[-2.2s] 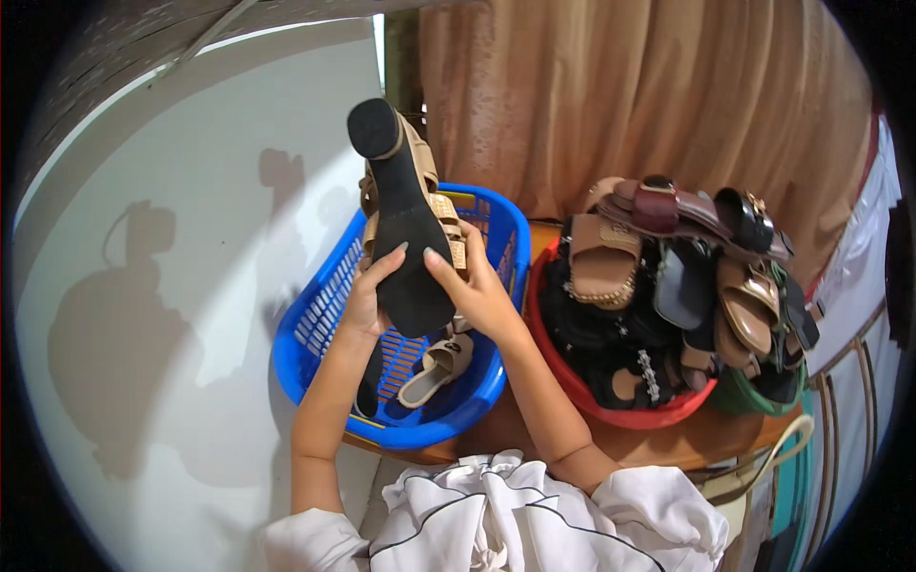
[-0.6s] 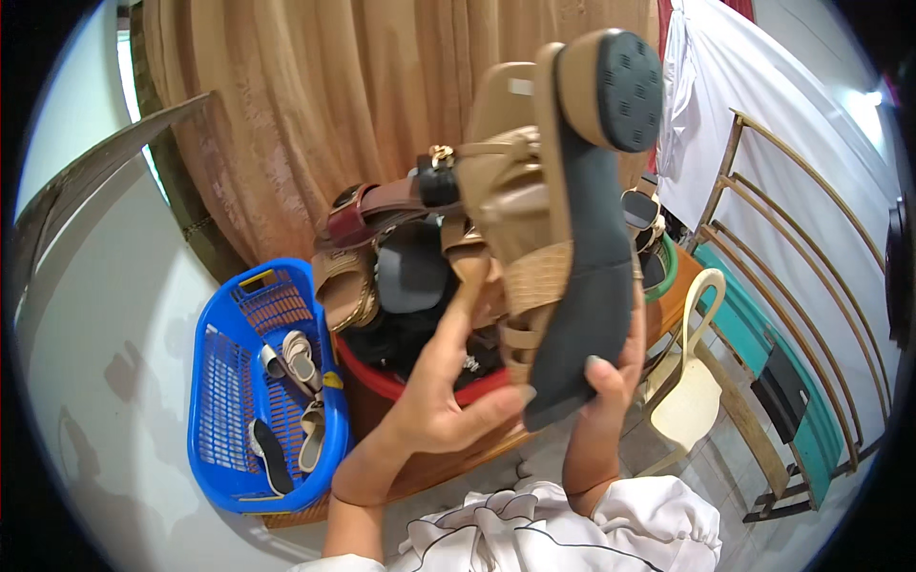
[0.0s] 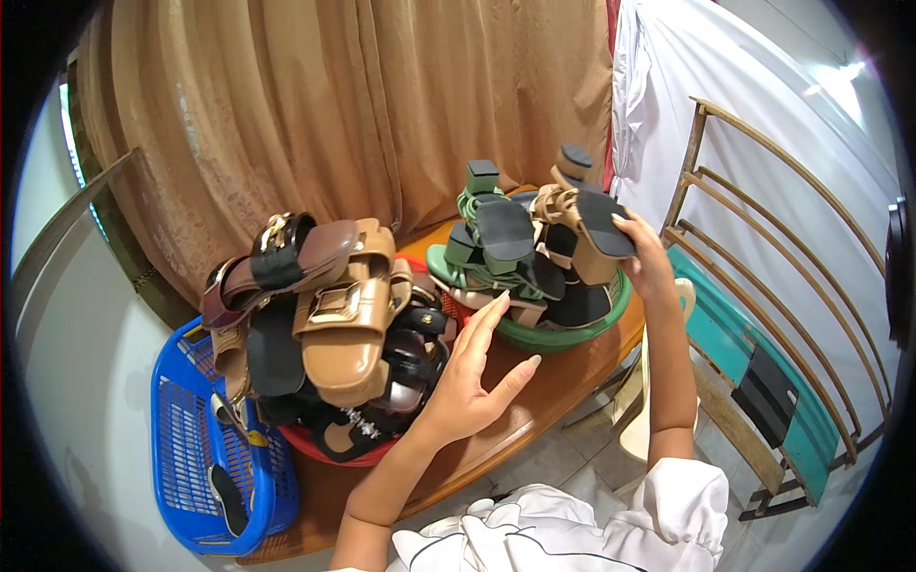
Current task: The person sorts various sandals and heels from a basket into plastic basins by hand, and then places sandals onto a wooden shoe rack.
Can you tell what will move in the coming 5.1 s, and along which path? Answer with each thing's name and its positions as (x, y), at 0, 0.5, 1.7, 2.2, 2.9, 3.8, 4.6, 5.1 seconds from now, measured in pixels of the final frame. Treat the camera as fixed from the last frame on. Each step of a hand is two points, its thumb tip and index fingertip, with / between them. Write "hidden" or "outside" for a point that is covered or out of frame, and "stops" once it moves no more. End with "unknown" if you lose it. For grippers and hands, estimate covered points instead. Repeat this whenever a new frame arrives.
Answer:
tan block-heel sandals (bunch): (584, 217) (556, 199) (553, 208) (540, 203) stops
brown slide with cream strap: (228, 423) (228, 423) (228, 423) (228, 423) (228, 423) (228, 423) (240, 418) (161, 355)
left hand: (534, 372)/(509, 303) (540, 301)/(503, 252) (539, 285)/(503, 243) (540, 295)/(503, 248) (308, 498)/(303, 491) (240, 525)/(242, 529) (256, 412)/(264, 426) (181, 376)/(185, 384)
right hand: (619, 217)/(610, 206) (567, 189)/(569, 188) (568, 212)/(576, 199) (579, 223)/(602, 197) (391, 493)/(390, 487) (276, 515)/(263, 506) (286, 514)/(270, 510) (277, 514)/(257, 507)

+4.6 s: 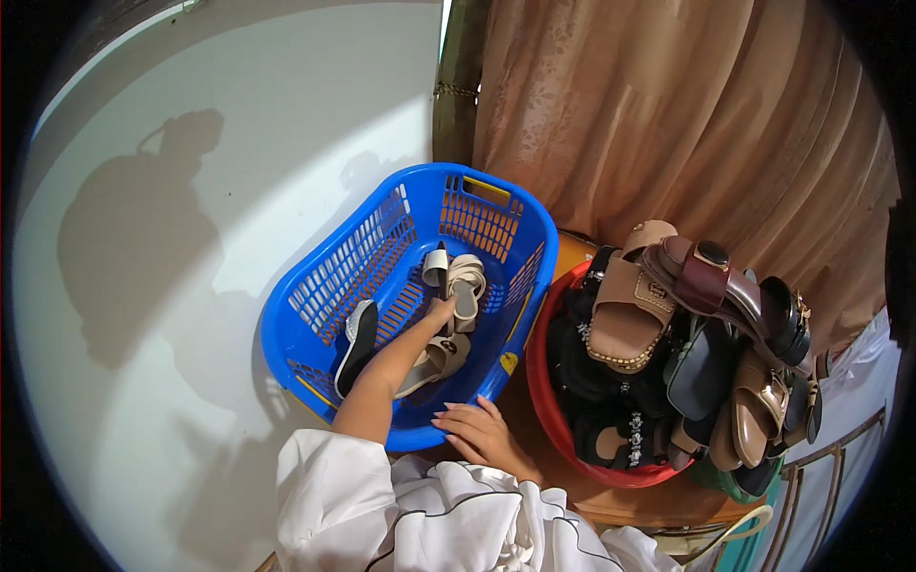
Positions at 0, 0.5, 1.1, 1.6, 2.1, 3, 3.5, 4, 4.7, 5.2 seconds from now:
brown slide with cream strap: (437, 279) (455, 176) (788, 244) (786, 284) stops
cream strappy heeled sandal: (465, 290) (465, 290) (465, 290) (465, 290) (465, 290) (475, 287) (516, 135) (662, 401) (848, 435) (828, 367)
left hand: (461, 292)/(448, 304) (458, 213)/(443, 218) (746, 264)/(750, 201) (750, 303)/(754, 238) (670, 228)/(669, 167) (489, 288)/(472, 285) (498, 172)/(496, 165) (553, 405)/(583, 353) (601, 461)/(640, 457) (619, 448)/(661, 424)
right hand: (453, 437)/(441, 420) (470, 447)/(456, 426) (788, 419)/(815, 379) (820, 366)/(845, 325) (764, 266)/(762, 209) (622, 496)/(615, 467) (629, 473)/(636, 434) (724, 481)/(802, 426) unknown

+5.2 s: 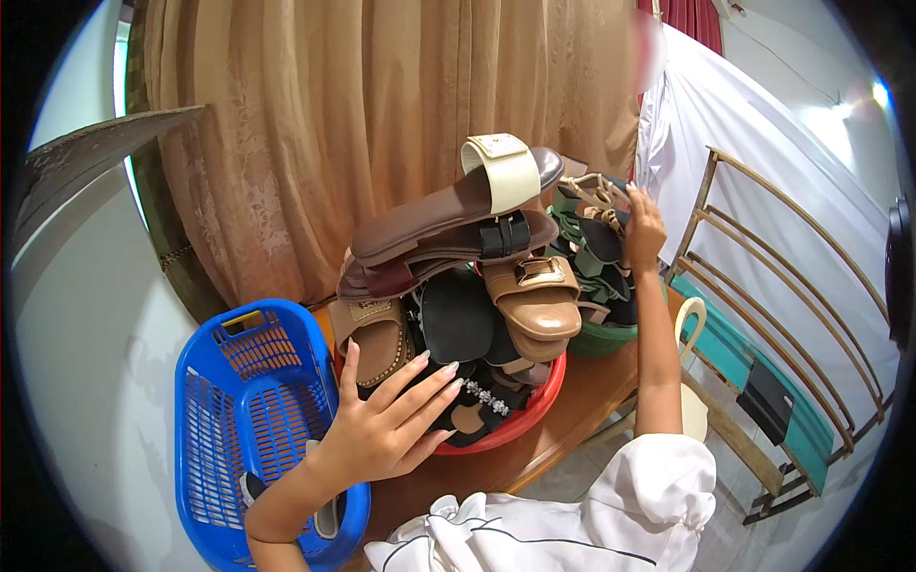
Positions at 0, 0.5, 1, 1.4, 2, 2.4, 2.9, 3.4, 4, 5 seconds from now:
cream strappy heeled sandal: (598, 193) (596, 210) (592, 215) (588, 218) (585, 215) (606, 195) (690, 252) (649, 283) (658, 287) (658, 287)
left hand: (444, 433)/(452, 390) (425, 436)/(427, 389) (422, 435)/(427, 388) unknown
right hand: (639, 209)/(634, 190) (619, 241)/(613, 219) (615, 259)/(607, 227) (591, 249)/(607, 222) (578, 237)/(602, 196) (609, 239)/(649, 207) (673, 274)/(701, 270) (654, 286)/(665, 283) (661, 312)/(673, 293) (407, 530)/(383, 526)

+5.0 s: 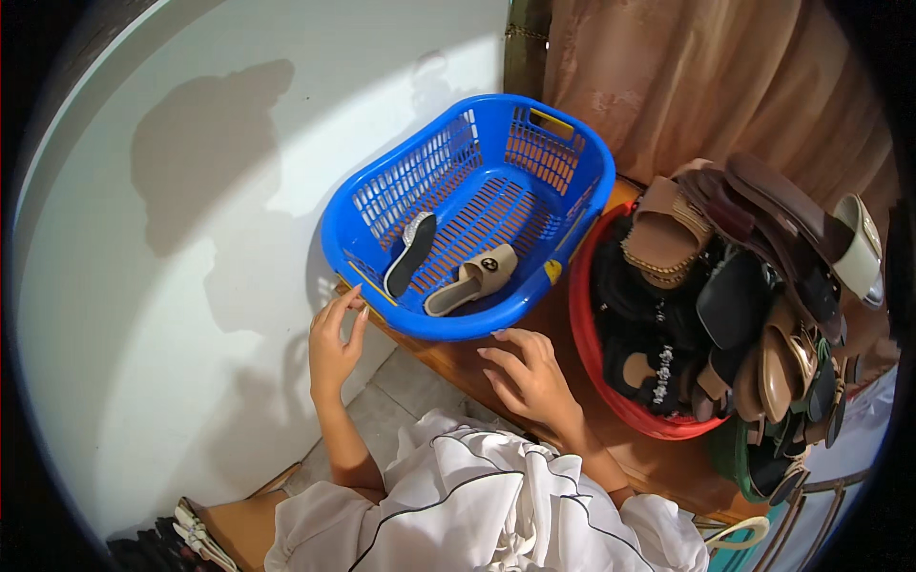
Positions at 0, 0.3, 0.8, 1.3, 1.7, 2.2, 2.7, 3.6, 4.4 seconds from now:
cream slide with round buckle: (472, 280) (472, 280) (473, 286) (487, 227) (492, 231) (524, 284) (530, 362) (715, 514) (735, 511)
sparkly white flat mule: (409, 255) (409, 255) (409, 255) (409, 255) (409, 255) (409, 255) (433, 239) (683, 474) (695, 474)
left hand: (365, 312)/(360, 290) (417, 251)/(416, 227) (477, 278)/(499, 261) (483, 215)/(493, 187) (486, 185)/(484, 157) (432, 249)/(415, 223) (422, 244)/(414, 242) (610, 528)/(616, 508) (633, 533)/(668, 482)
right hand: (496, 377)/(490, 354) (481, 362)/(476, 340) (476, 357)/(472, 335) (489, 330)/(493, 314) (501, 306)/(499, 279) (511, 354)/(514, 331) (572, 433)/(567, 404) outside/(711, 547) (685, 550)/(710, 532)

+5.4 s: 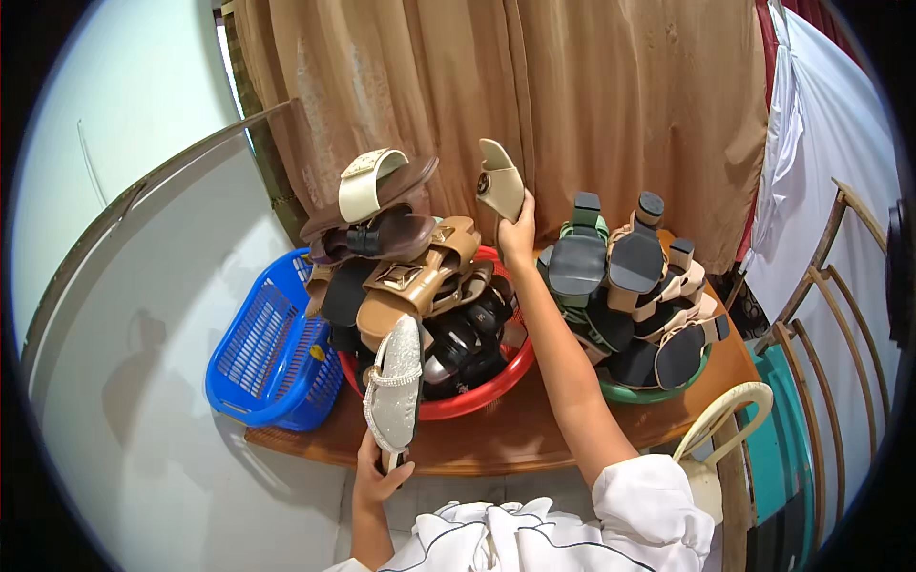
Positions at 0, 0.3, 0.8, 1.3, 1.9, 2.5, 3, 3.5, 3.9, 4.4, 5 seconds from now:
cream slide with round buckle: (499, 183) (487, 198) (480, 249) (495, 260) stops
sparkly white flat mule: (394, 389) (436, 384) (475, 346) (503, 318) (530, 236) (511, 152) (451, 226) (474, 239) (474, 237) (488, 238) (488, 238)
left hand: (413, 465)/(397, 428) (429, 456)/(406, 397) (466, 436)/(438, 388) (497, 407)/(455, 365) (521, 339)/(481, 289) (444, 341)/(416, 307) (441, 343)/(413, 309) (444, 344)/(416, 308) (451, 350)/(425, 320) (483, 338)/(463, 307) (567, 362)/(561, 353)
right hand: (508, 217)/(521, 186) (496, 222)/(507, 196) (470, 254)/(491, 246) (513, 248)/(493, 236) (517, 257)/(531, 235) (502, 191)/(525, 158) (465, 246)/(470, 238) (474, 255)/(483, 244) (482, 260)/(496, 240) (504, 251)/(505, 235) (535, 375)/(538, 336)

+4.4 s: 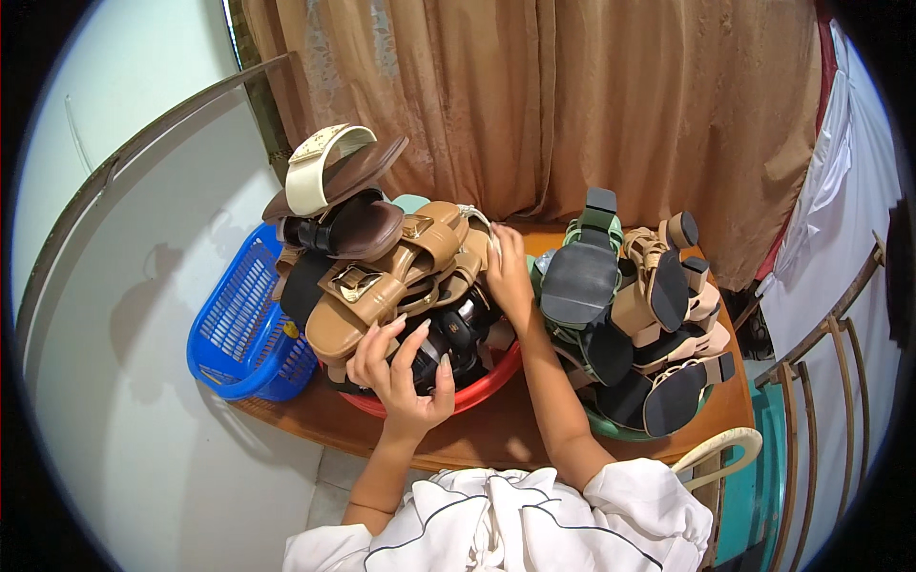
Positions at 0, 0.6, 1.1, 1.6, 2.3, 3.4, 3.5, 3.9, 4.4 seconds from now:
brown slide with cream strap: (332, 173) (332, 173) (332, 173) (332, 173) (332, 173) (417, 54) (511, 51) (800, 308) (815, 409)
left hand: (441, 366)/(418, 331) (542, 393)/(537, 382) (560, 441)/(559, 433) (497, 417)/(498, 410) (273, 255)/(242, 216) (322, 105)/(324, 54) (397, 90)/(394, 32) (738, 313)/(759, 230) (803, 455)/(787, 434)
right hand: (492, 248)/(496, 227) (509, 392)/(518, 349) (535, 426)/(548, 387) (511, 420)/(526, 388) (478, 385)/(485, 352) (490, 397)/(491, 363) (512, 386)/(515, 351) (708, 406)/(721, 367) (762, 449)/(766, 447)

